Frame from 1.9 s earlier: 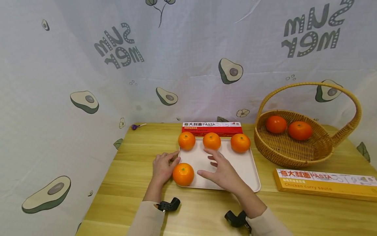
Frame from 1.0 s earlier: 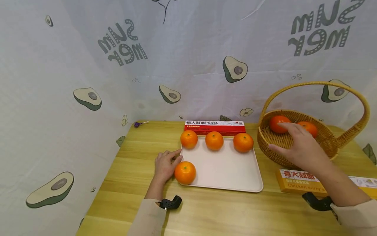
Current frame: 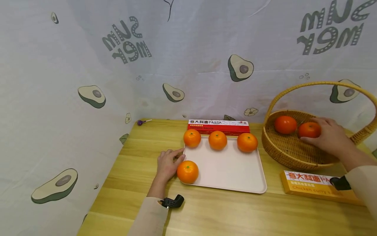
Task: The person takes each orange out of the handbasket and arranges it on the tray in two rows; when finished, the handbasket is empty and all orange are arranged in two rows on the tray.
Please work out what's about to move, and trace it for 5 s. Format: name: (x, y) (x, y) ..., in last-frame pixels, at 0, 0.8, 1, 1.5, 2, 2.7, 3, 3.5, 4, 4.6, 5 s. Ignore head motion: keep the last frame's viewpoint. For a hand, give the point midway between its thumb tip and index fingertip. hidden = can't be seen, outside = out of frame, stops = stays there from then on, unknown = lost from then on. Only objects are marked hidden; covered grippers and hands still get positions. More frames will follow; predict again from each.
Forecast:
orange: (310, 131) (309, 130) (309, 130) (309, 130) (309, 131) (309, 129) (303, 130) (278, 137) (244, 158) (219, 175) (218, 176)
right hand: (317, 128) (318, 128) (318, 128) (320, 130) (320, 130) (324, 125) (314, 128) (289, 137) (252, 159) (226, 176) (223, 176)

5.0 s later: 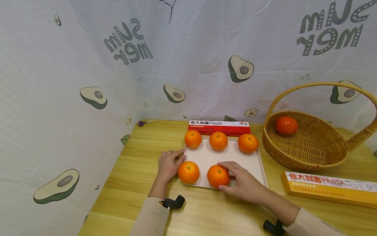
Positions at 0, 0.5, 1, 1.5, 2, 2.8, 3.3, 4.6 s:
right hand: (224, 177) (224, 177) (225, 177) (240, 162) (269, 136) (293, 121) (291, 120) (289, 124)

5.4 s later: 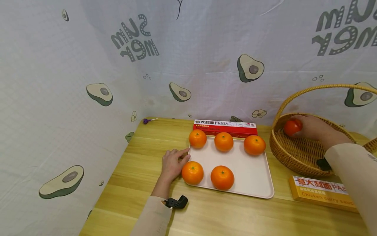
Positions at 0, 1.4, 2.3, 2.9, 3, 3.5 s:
orange: (293, 127) (293, 130) (268, 159) (258, 180) (258, 181) hidden
right hand: (303, 128) (298, 130) (271, 159) (260, 179) (259, 181) unknown

